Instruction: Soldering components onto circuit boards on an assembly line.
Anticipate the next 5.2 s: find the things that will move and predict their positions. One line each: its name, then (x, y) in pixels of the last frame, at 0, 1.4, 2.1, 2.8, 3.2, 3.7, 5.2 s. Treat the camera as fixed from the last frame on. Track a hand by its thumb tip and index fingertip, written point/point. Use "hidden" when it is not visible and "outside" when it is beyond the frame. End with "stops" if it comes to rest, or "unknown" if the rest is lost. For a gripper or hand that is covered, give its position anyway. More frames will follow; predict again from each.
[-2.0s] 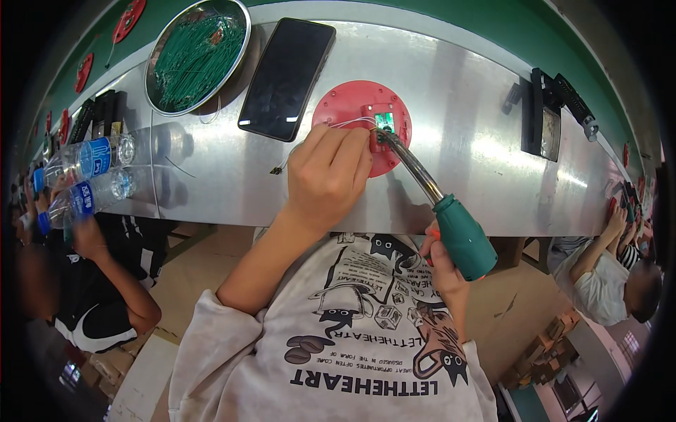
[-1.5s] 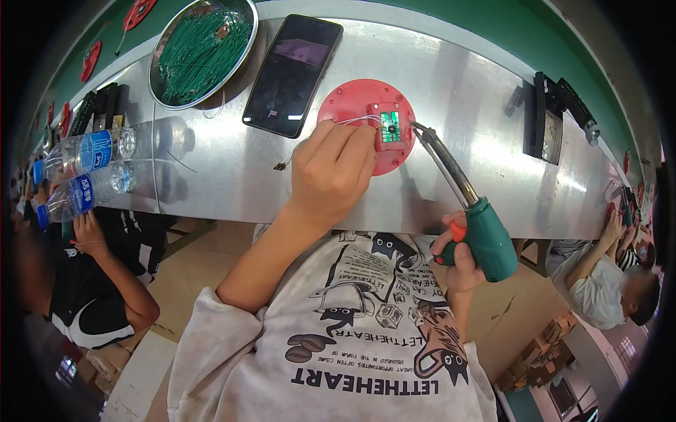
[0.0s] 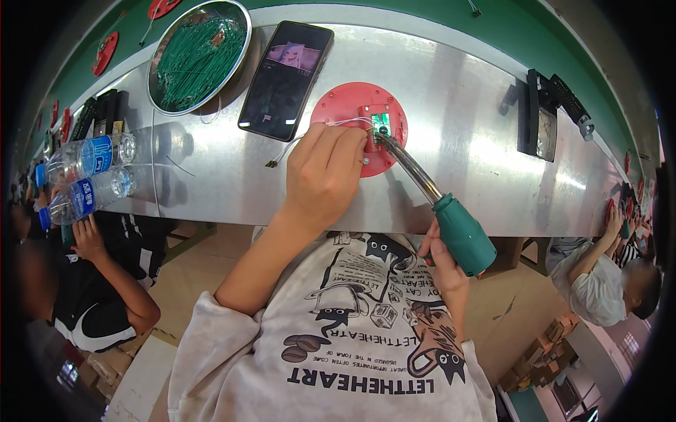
green soldering gun: (461, 230) (491, 234) (509, 222) (506, 226) (459, 224) (469, 226) (538, 244)
red disc with circuit board: (359, 130) (355, 132) (356, 130) (383, 127) (370, 125) (363, 125) outside
red disc with circuit board: hidden (551, 16) (551, 16) (551, 16) (551, 16) (551, 16) (570, 48)
left hand: (359, 144)/(361, 133) (358, 147)/(361, 138) (356, 149)/(359, 136) (357, 142)/(358, 133) (360, 143)/(359, 133) (361, 143)/(360, 133) (562, 51)/(543, 21)
right hand: (431, 242)/(433, 224) (461, 247)/(458, 213) (488, 229)/(484, 203) (487, 236)/(481, 208) (432, 238)/(438, 223) (440, 237)/(442, 219) (532, 243)/(525, 223)

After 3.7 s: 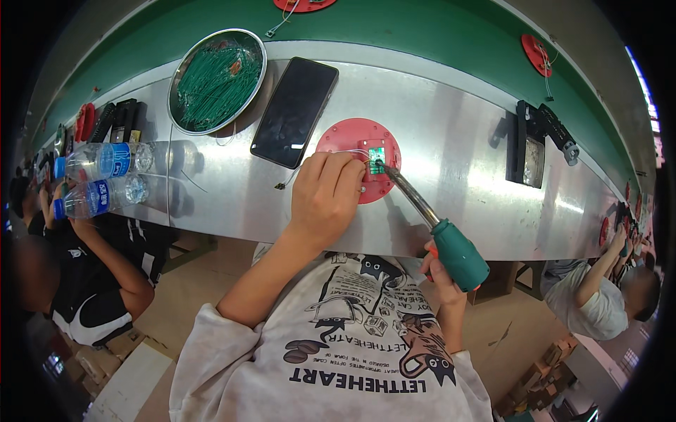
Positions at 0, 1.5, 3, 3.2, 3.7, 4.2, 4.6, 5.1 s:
green soldering gun: (456, 251) (527, 268) (549, 247) (549, 254) (550, 253) (552, 249) (551, 261) (452, 291)
red disc with circuit board: (358, 160) (534, 30) stops
red disc with circuit board: (536, 55) (564, 75) (432, 126) stops
red disc with circuit board: (304, 3) (304, 3) (374, 187) (372, 190) (364, 187) stops
left hand: (359, 173)/(359, 165) (557, 78)/(539, 50) (379, 214)/(398, 174) (376, 209)/(383, 185) (277, 103)/(277, 96) (230, 69)/(230, 63) (220, 66)/(223, 54) (362, 202)/(363, 198)
right hand: (429, 260)/(432, 244) (521, 267)/(515, 248) (543, 244)/(534, 228) (544, 250)/(536, 230) (546, 245)/(537, 230) (548, 245)/(538, 228) (540, 259)/(531, 238) (419, 292)/(427, 273)

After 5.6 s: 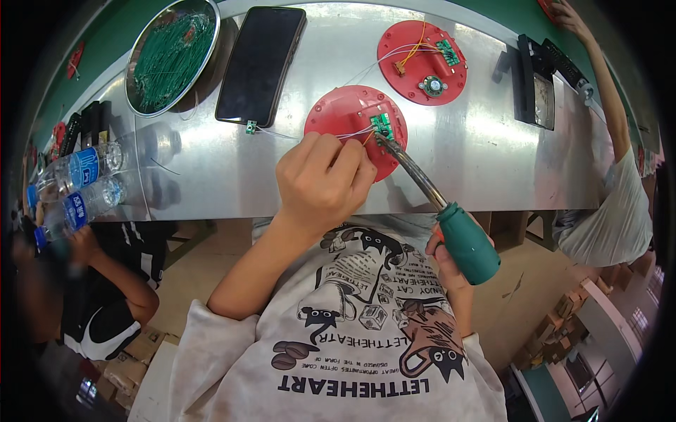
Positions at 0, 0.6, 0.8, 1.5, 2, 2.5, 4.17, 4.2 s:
green soldering gun: (465, 239) (469, 234) (480, 236) (481, 233) (473, 227) (469, 228) (526, 240) (526, 242)
left hand: (357, 150)/(352, 155) (359, 148)/(354, 151) (361, 148)/(354, 153) (343, 158)/(349, 128) (350, 162)/(363, 144) (363, 152)/(365, 138) (425, 82)/(419, 38) (428, 98)/(428, 52)
right hand: (433, 248)/(440, 223) (435, 243)/(441, 218) (445, 245)/(451, 208) (448, 243)/(455, 207) (441, 238)/(445, 207) (438, 237)/(442, 221) (503, 239)/(496, 215) (506, 243)/(499, 219)

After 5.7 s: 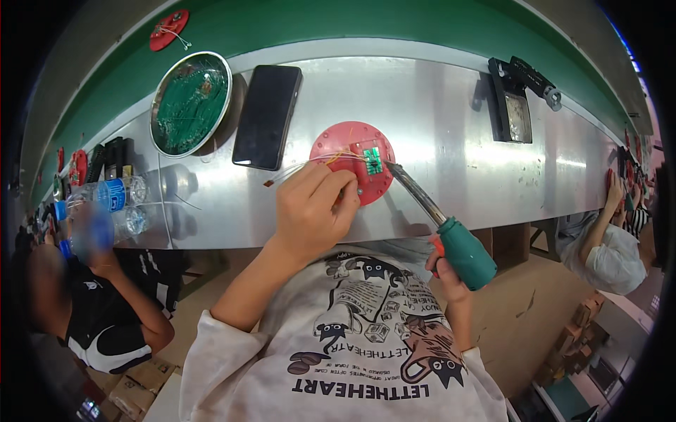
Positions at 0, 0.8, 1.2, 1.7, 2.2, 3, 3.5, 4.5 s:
green soldering gun: (464, 250) (458, 246) (470, 249) (459, 241) (470, 244) (555, 238) (559, 213) (558, 209)
left hand: (350, 184)/(351, 178) (351, 175)/(349, 174) (351, 174)/(348, 173) (350, 175)/(347, 174) (350, 176)/(347, 174) (346, 177)/(343, 176) stops
right hand: (435, 260)/(438, 237) (430, 260)/(433, 249) (438, 257)/(444, 227) (434, 253)/(436, 231) (444, 257)/(443, 226) (537, 246)/(531, 221) (546, 216)/(550, 197) (544, 208)/(546, 195)

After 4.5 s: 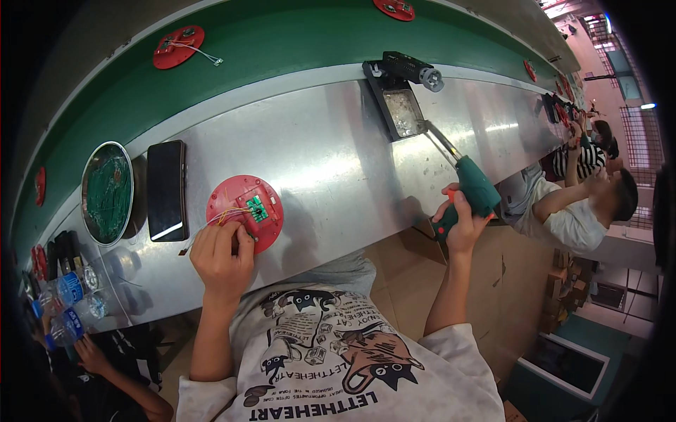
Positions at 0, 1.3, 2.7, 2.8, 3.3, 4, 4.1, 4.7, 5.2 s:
green soldering gun: (475, 186) (478, 200) (384, 250) (381, 252) (377, 259) (373, 253) (378, 255) (401, 242) (443, 208)
red disc with circuit board: (244, 214) (244, 213) (241, 216) (241, 216) (245, 215) (244, 216) (245, 216) (243, 215) (245, 172)
left hand: (240, 229)/(236, 225) (238, 227)/(236, 225) (234, 237)/(229, 232) (241, 235)/(236, 229) (254, 224)/(249, 219) (256, 224)/(252, 216) (255, 223)/(252, 215) (253, 222)/(251, 218) (252, 184)/(233, 144)
right hand: (458, 191)/(458, 177) (455, 200)/(455, 189) (357, 271)/(354, 245) (355, 270)/(351, 246) (353, 278)/(351, 267) (348, 274)/(347, 259) (352, 276)/(349, 257) (381, 260)/(370, 239) (441, 223)/(412, 215)

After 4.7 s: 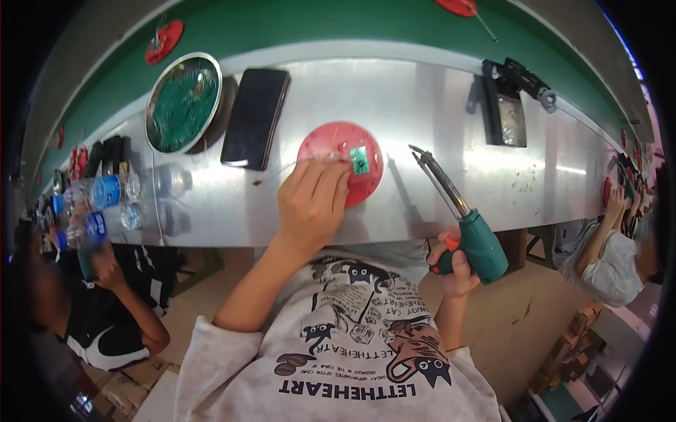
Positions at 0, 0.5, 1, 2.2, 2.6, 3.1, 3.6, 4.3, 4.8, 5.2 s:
green soldering gun: (480, 244) (522, 225) (546, 238) (549, 227) (543, 221) (551, 219) (551, 215) (550, 220) (449, 246) (432, 246)
red disc with circuit board: (340, 164) (355, 121) (416, 5) stops
red disc with circuit board: (456, 5) (456, 5) (456, 5) (348, 109) (324, 133) (333, 153) (330, 172) stops
left hand: (345, 175)/(346, 170) (354, 137)/(349, 90) (462, 8)/outside (331, 103)/(363, 96) (336, 134)/(343, 104) (325, 145)/(328, 129) (237, 120)/(248, 106) (202, 77)/(200, 73) (314, 180)/(313, 177) (320, 183)/(318, 179)
right hand: (458, 254)/(451, 231) (517, 239)/(494, 222) (537, 240)/(530, 218) (538, 225)/(533, 206) (535, 218)/(526, 201) (544, 215)/(532, 199) (547, 212)/(535, 199) (543, 216)/(533, 203) (436, 259)/(436, 228) (405, 258)/(407, 241)

